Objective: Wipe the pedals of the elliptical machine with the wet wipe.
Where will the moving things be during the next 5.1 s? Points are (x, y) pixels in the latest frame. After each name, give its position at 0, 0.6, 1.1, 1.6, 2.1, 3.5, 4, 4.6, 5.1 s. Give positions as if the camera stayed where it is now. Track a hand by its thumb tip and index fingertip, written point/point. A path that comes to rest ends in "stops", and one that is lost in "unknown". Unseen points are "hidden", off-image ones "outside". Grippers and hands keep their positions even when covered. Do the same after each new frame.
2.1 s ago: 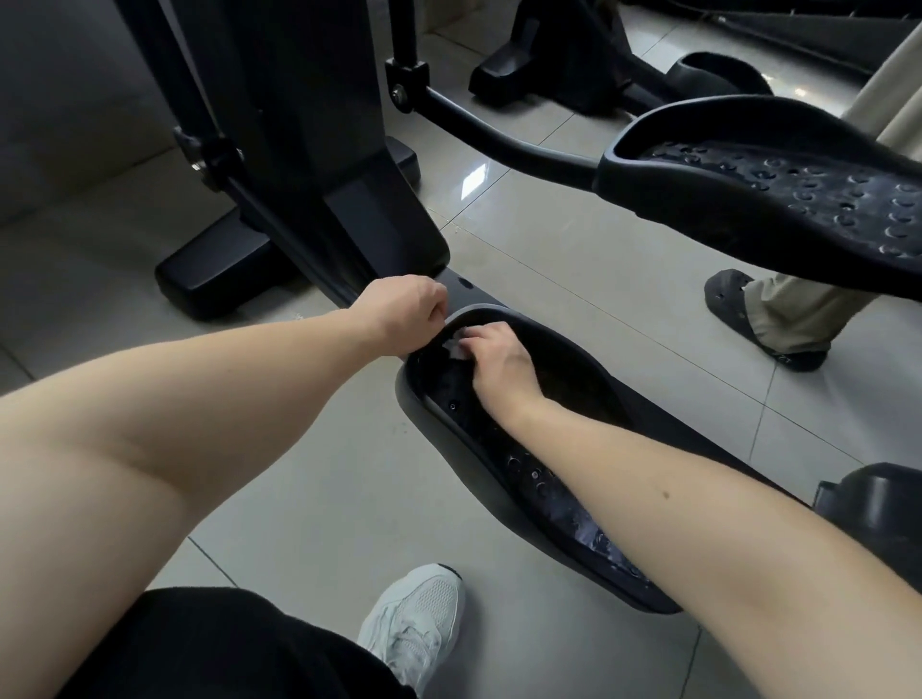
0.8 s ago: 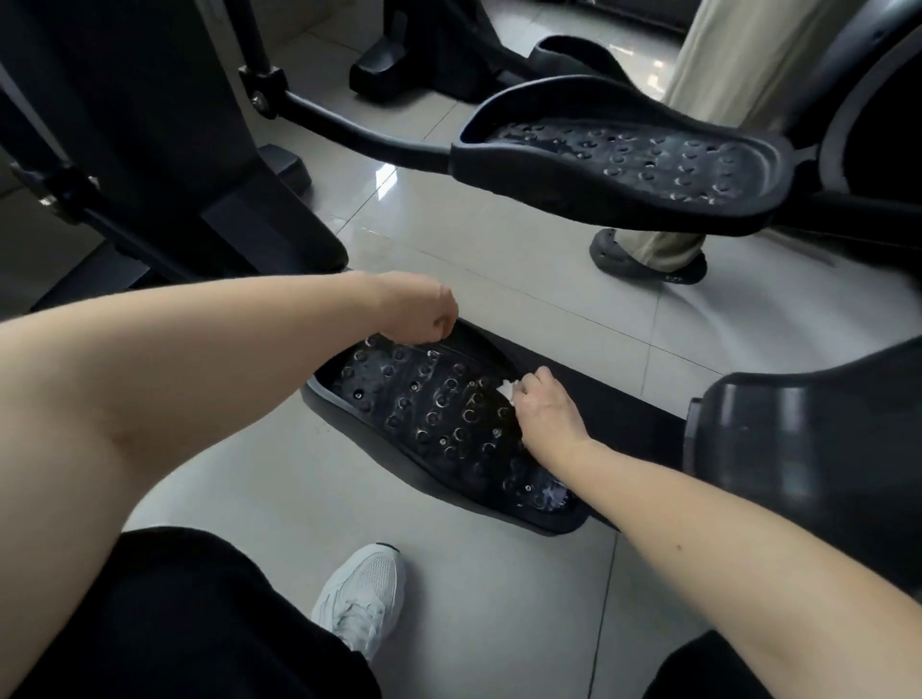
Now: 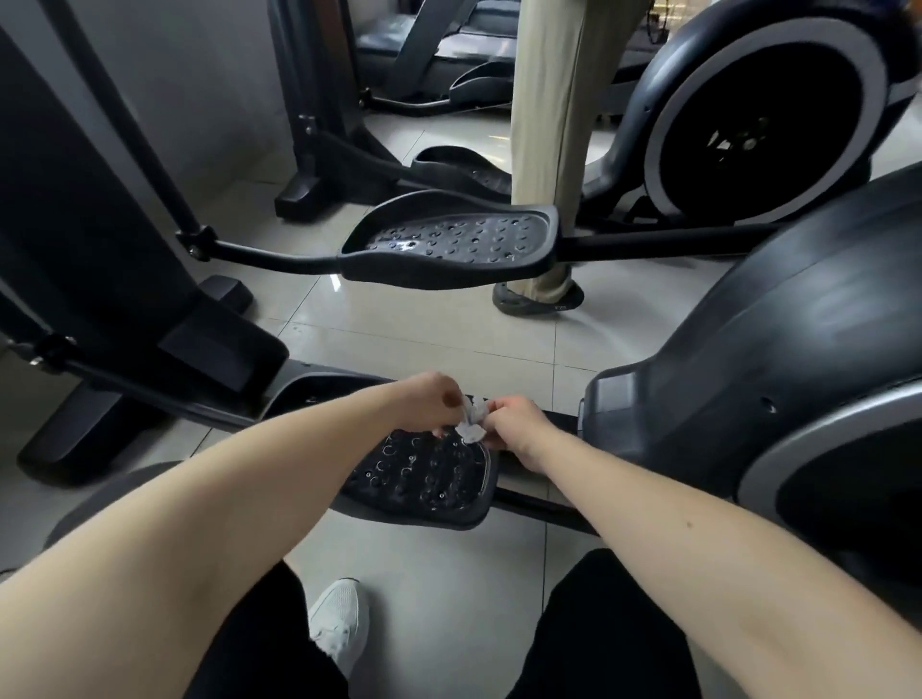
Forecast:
white wet wipe: (471, 421) (450, 404) (464, 423) (466, 454) (464, 439) (393, 438) (378, 421) (348, 430) (327, 428)
left hand: (453, 415)/(454, 423) (425, 396)/(430, 398) (430, 418)/(438, 417) (426, 423)/(431, 426) (407, 406)/(409, 410) (375, 401)/(379, 407) (351, 392)/(354, 400) (326, 387)/(329, 397) (303, 376)/(306, 388)
right hand: (486, 433)/(473, 425) (471, 403)/(464, 397) (463, 417)/(465, 415) (479, 465)/(475, 465) (473, 440)/(474, 440) (413, 444)/(404, 444) (391, 424)/(384, 425) (371, 434)/(357, 440) (351, 434)/(331, 432)

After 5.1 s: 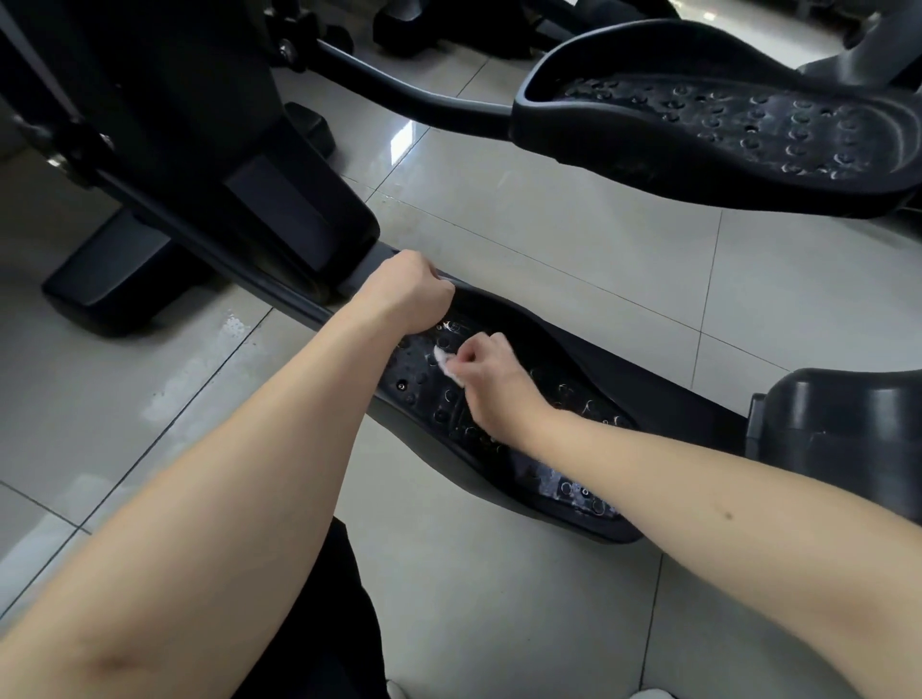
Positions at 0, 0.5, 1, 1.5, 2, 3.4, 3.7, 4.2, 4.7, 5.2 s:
white wet wipe: (447, 363) (400, 356) (432, 328) (401, 361) (410, 330) (713, 382) outside hidden hidden outside
left hand: (442, 285)/(438, 303) (406, 274)/(406, 293) (394, 267)/(390, 281) (400, 269)/(403, 287) (418, 272)/(419, 290) (654, 398)/(675, 418) outside unknown
right hand: (479, 379)/(451, 370) (430, 365)/(407, 364) (460, 340)/(433, 328) (435, 358)/(401, 357) (447, 340)/(406, 319) (722, 400)/(710, 383) outside unknown

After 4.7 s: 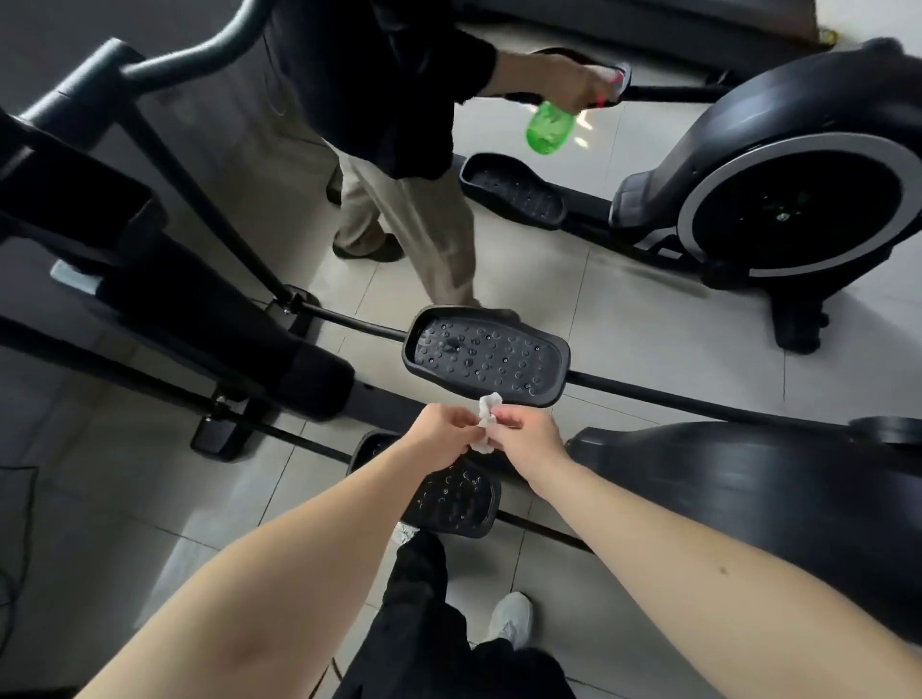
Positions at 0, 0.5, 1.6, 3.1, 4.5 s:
white wet wipe: (487, 421) (459, 376) (424, 333) (446, 339) (464, 346)
left hand: (483, 431)/(480, 434) (455, 379)/(455, 382) (401, 362)/(403, 353) (405, 360)/(402, 352) (446, 348)/(444, 346)
right hand: (482, 429)/(478, 415) (459, 373)/(457, 372) (431, 334)/(426, 334) (464, 347)/(447, 333) (464, 353)/(461, 339)

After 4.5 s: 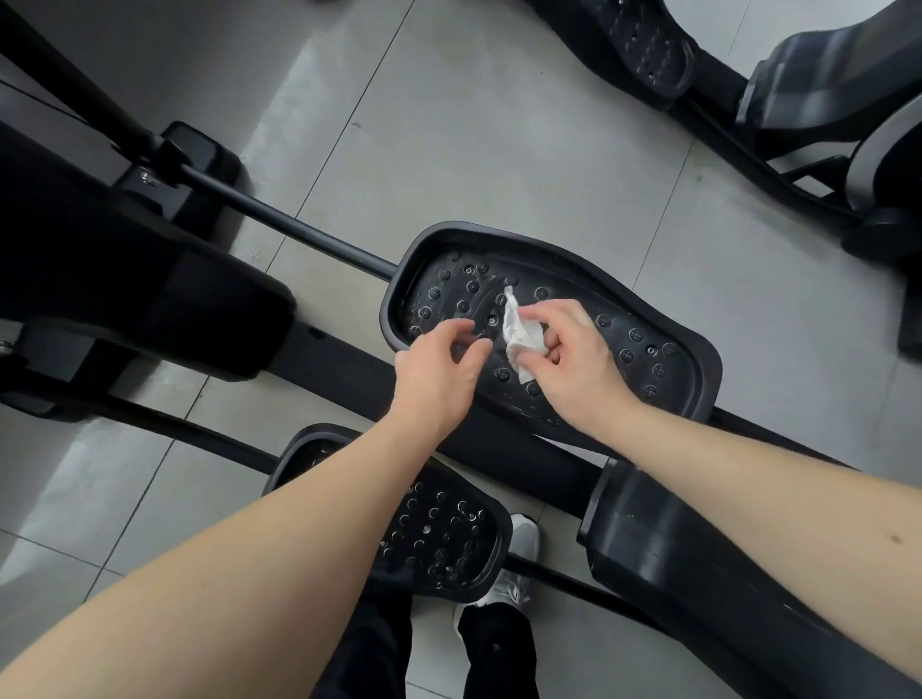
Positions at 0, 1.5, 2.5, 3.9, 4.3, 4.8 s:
white wet wipe: (521, 336) (519, 301) (552, 331) (681, 382) (626, 446) (511, 399)
left hand: (483, 336)/(475, 323) (429, 363)/(441, 339) (481, 364)/(492, 343) (536, 389)/(539, 373) (513, 390)/(519, 378) (416, 378)/(427, 334)
right hand: (518, 351)/(516, 319) (539, 325)/(520, 316) (588, 353)/(541, 314) (723, 419)/(698, 405) (635, 439)/(623, 441) (527, 393)/(506, 405)

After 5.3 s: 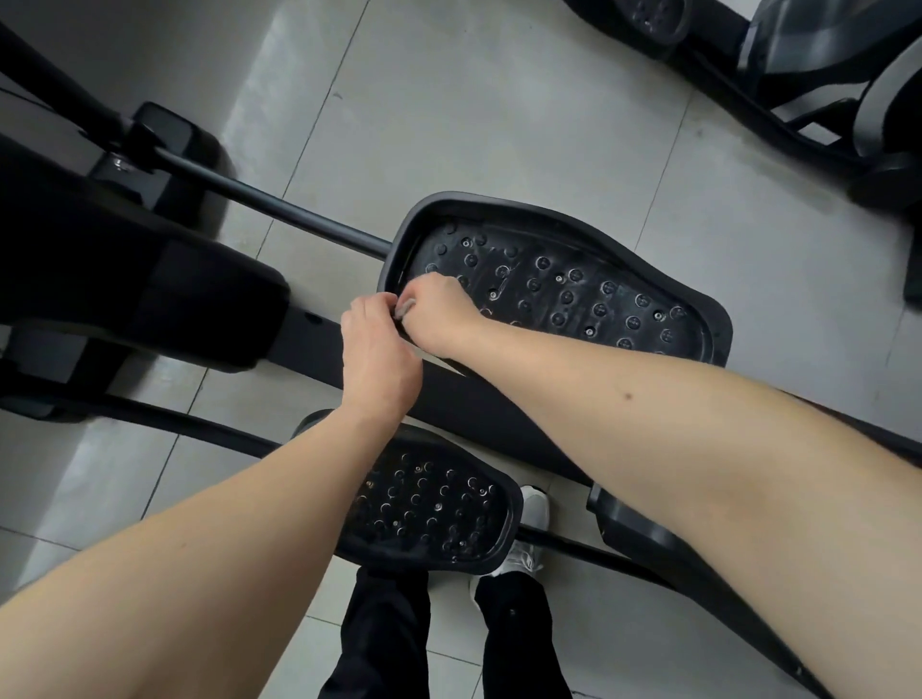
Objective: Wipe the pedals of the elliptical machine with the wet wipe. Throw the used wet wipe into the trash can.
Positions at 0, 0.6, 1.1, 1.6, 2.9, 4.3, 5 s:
white wet wipe: (403, 308) (607, 399) (597, 348) (601, 388) (672, 506) hidden hidden
left hand: (384, 342)/(389, 300) (518, 345)/(526, 312) (565, 366)/(572, 338) (563, 369)/(572, 342) (628, 495)/(618, 452) unknown
right hand: (413, 307)/(399, 318) (622, 397)/(618, 413) (629, 371)/(599, 344) (639, 404)/(604, 393) (701, 527)/(670, 516) unknown

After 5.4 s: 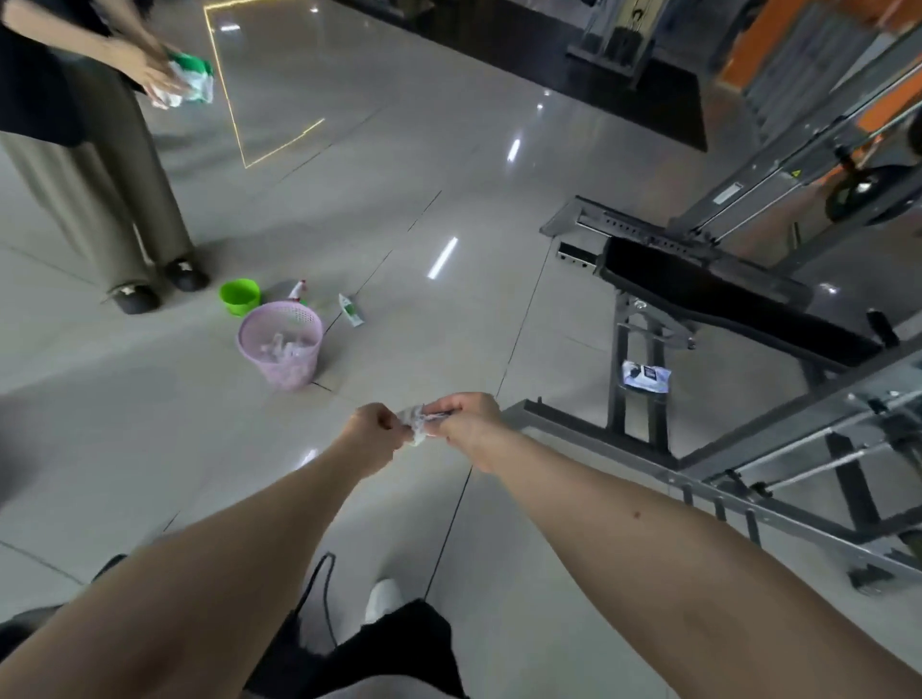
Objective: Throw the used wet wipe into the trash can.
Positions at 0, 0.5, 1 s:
white wet wipe: (418, 422) (390, 266) (316, 239)
left hand: (408, 440)/(392, 437) (384, 277)/(384, 285) (311, 247)/(310, 241)
right hand: (426, 434)/(425, 420) (396, 276)/(395, 268) (321, 252)/(315, 248)

